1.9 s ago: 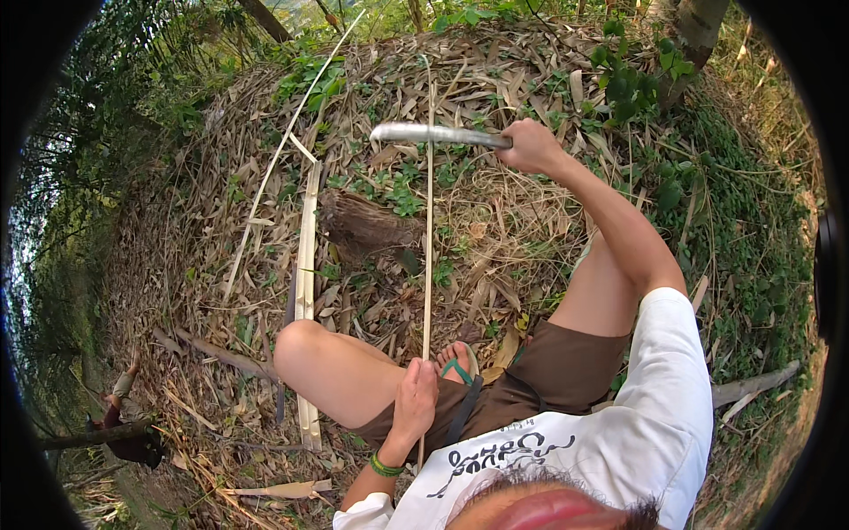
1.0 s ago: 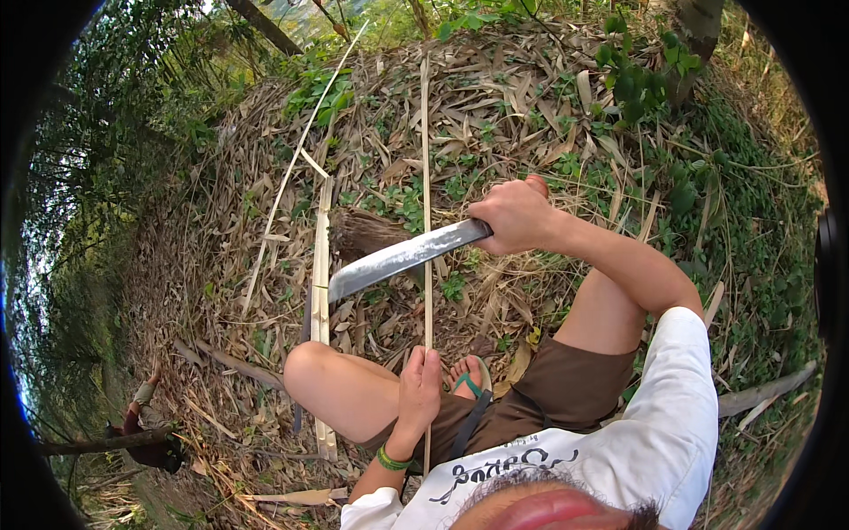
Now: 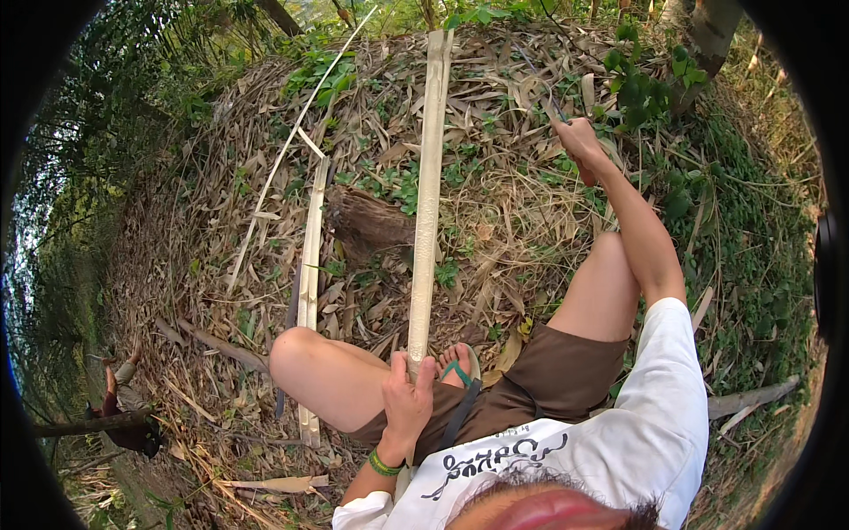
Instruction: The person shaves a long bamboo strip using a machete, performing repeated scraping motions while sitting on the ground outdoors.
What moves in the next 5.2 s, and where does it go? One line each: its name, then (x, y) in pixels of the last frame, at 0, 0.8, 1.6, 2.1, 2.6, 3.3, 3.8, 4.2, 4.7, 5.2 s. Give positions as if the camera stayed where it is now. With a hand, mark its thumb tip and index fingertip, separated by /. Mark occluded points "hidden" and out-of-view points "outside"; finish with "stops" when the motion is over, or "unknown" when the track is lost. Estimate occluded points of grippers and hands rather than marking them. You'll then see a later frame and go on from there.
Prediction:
machete with reddish handle: (548, 97) (452, 123) (522, 80) (446, 131) (448, 191) (430, 267) (602, 138) hidden hidden hidden
long bamboo strip, dark on one side: (426, 245) (441, 245) (419, 253) (426, 255) (433, 261) (436, 245) (436, 246) (378, 250) (368, 252) (358, 265)
left hand: (430, 358)/(421, 366) (444, 336)/(436, 349) (410, 351)/(429, 373) (429, 368)/(435, 387) (426, 347)/(433, 367) (432, 359)/(440, 379) (414, 361)/(438, 378) (375, 335)/(410, 367) (363, 322)/(411, 348) (353, 320)/(404, 343)
right hand: (553, 123)/(561, 136) (494, 163)/(504, 162) (542, 130)/(552, 139) (497, 161)/(510, 157) (501, 189)/(507, 184) (484, 223)/(497, 218) (610, 153)/(622, 156) (589, 181)/(601, 178) (593, 193)/(602, 185) (592, 190)/(598, 186)

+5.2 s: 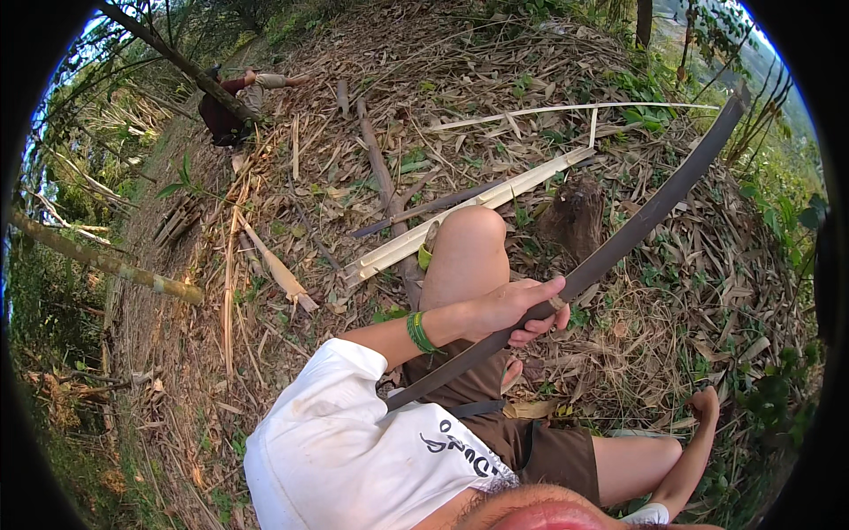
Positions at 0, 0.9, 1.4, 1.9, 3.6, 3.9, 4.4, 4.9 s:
machete with reddish handle: hidden (725, 246) (676, 224) (732, 262) (701, 242) (638, 276) (621, 275) (697, 246)
long bamboo strip, dark on one side: (610, 254) (623, 252) (631, 269) (638, 304) (662, 284) (673, 279) (659, 273) (653, 301)
left hand: (564, 274)/(559, 327) (563, 281)/(571, 326) (588, 294)/(598, 310) (578, 326)/(580, 343) (606, 320)/(599, 340) (606, 320)/(600, 337) (605, 315)/(598, 335) (590, 340)/(580, 355)
right hand: (689, 402)/(695, 405) (712, 298)/(715, 314) (655, 283)/(658, 296) (697, 269)/(694, 279) (697, 301)/(704, 307) (669, 322)/(679, 319) (655, 328)/(665, 324) (692, 318)/(698, 322)

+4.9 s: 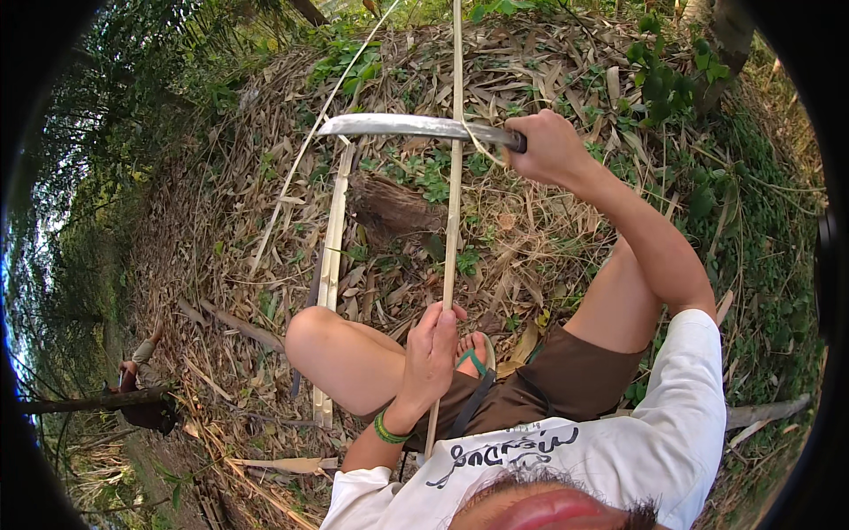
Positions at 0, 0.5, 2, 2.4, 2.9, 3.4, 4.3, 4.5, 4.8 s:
machete with reddish handle: (438, 127) (490, 96) (490, 84) (426, 233) (434, 150) (432, 198) (440, 242) (569, 57) (600, 110)
long bamboo strip, dark on one side: (454, 212) (467, 232) (408, 200) (420, 195) (414, 205) (431, 225) (440, 212) (470, 248) (425, 235)
left hand: (444, 303)/(461, 313) (443, 334)/(461, 347) (419, 291)/(429, 302) (438, 275)/(440, 282) (433, 290)/(435, 300) (438, 313)/(435, 322) (436, 344)/(432, 351) (438, 398)/(431, 399) (396, 374)/(417, 390)
right hand: (506, 167)/(515, 161) (532, 129)/(541, 126) (532, 130)/(539, 125) (493, 215)/(495, 201) (505, 173)/(513, 165) (502, 185)/(512, 177) (500, 195)/(505, 184) (585, 101)/(594, 106) (621, 144)/(628, 150)

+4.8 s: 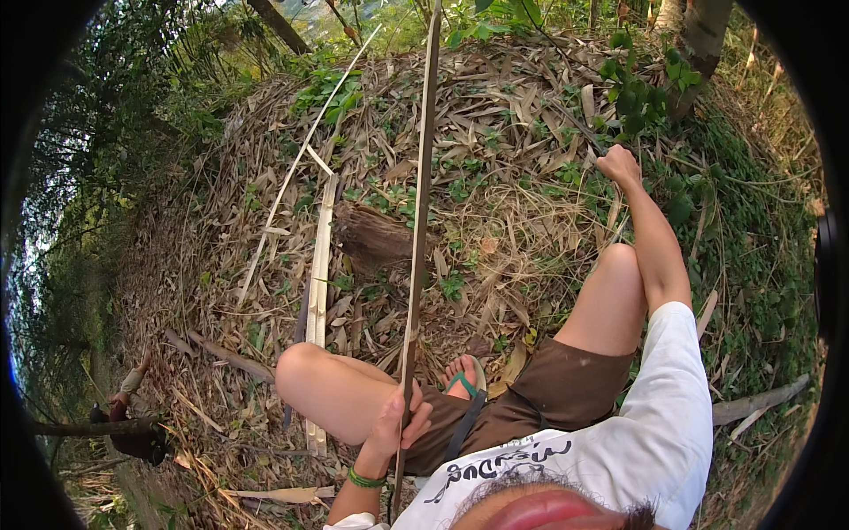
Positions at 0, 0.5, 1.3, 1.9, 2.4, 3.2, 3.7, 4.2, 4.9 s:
machete with reddish handle: (584, 129) (534, 85) (452, 133) (479, 98) (460, 141) (510, 73) (526, 84) (406, 240) (437, 136)
long bamboo strip, dark on one side: (418, 258) (414, 227) (440, 238) (438, 251) (437, 258) (449, 257) (470, 255) (403, 221) (433, 234)
left hand: (394, 394)/(415, 409) (383, 345)/(410, 376) (441, 349)/(430, 361) (434, 383)/(420, 392) (429, 393)/(423, 403) (400, 393)/(419, 420) (434, 365)/(443, 379) (397, 290)/(416, 326) (415, 324)/(433, 360)
right hand: (606, 161)/(612, 166) (540, 138)/(550, 148) (520, 154)/(531, 150) (523, 145)/(532, 141) (514, 164)/(526, 162) (499, 115)/(507, 131) (495, 117)/(504, 128) (467, 231)/(475, 221) (488, 177)/(499, 173)

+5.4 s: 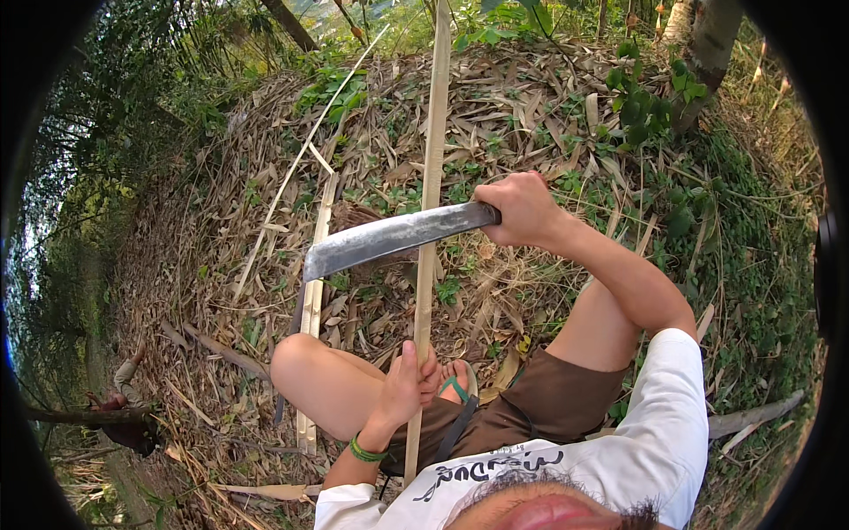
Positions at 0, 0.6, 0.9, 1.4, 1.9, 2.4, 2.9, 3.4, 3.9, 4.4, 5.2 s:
machete with reddish handle: (418, 228) (480, 110) (459, 136) (513, 97) (422, 260) (409, 233) (434, 179) (421, 216) (431, 211) (433, 206) (466, 127)
long bamboo strip, dark on one side: (428, 245) (439, 255) (429, 261) (437, 243) (426, 222) (427, 208) (456, 221) (449, 238) (450, 233) (448, 232) (465, 247)
left hand: (404, 342)/(422, 379) (406, 368)/(416, 403) (403, 378)/(414, 413) (430, 345)/(426, 363) (427, 314)/(428, 336) (439, 314)/(438, 337) (463, 314)/(455, 334) (456, 310)/(448, 332) (455, 321)/(452, 341) (452, 323)/(452, 342) (455, 350)/(461, 369)
right hand: (490, 204)/(500, 196) (521, 155)/(530, 152) (518, 165)/(529, 165) (533, 150)/(542, 153) (482, 239)/(486, 226) (486, 216)/(497, 209) (501, 206)/(512, 198) (491, 227)/(502, 220) (495, 210)/(504, 201) (495, 213)/(504, 202) (514, 172)/(525, 168)

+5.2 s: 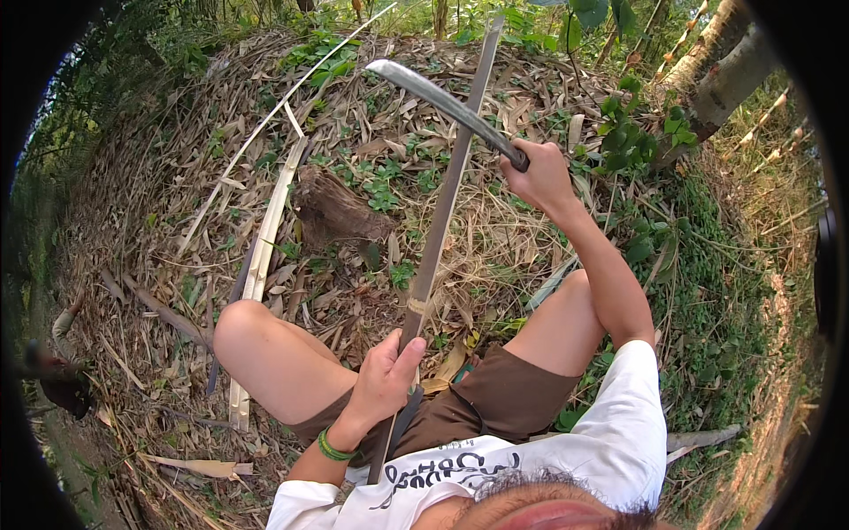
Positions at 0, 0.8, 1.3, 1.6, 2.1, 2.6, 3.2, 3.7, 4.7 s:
machete with reddish handle: (462, 114) (506, 107) (520, 109) (566, 113) (487, 109) (392, 229) (378, 226) (404, 177) (411, 175)
long bamboo strip, dark on one side: (439, 232) (436, 248) (436, 269) (441, 270) (384, 233) (404, 206) (391, 206) (404, 233) (406, 250)
left hand: (416, 337)/(418, 357) (404, 377)/(408, 378) (396, 398)/(396, 402) (381, 415)/(392, 409) (371, 330)/(399, 325) (401, 311)/(410, 320) (393, 309)/(401, 321) (399, 330)/(403, 343) (395, 356)/(405, 364)
right hand: (499, 168)/(510, 167) (529, 155)/(535, 155) (540, 158)/(548, 158) (564, 156)/(568, 166) (499, 166)/(516, 176) (463, 227)/(470, 215) (454, 228)/(463, 218) (465, 207)/(473, 198) (473, 195)/(481, 189)

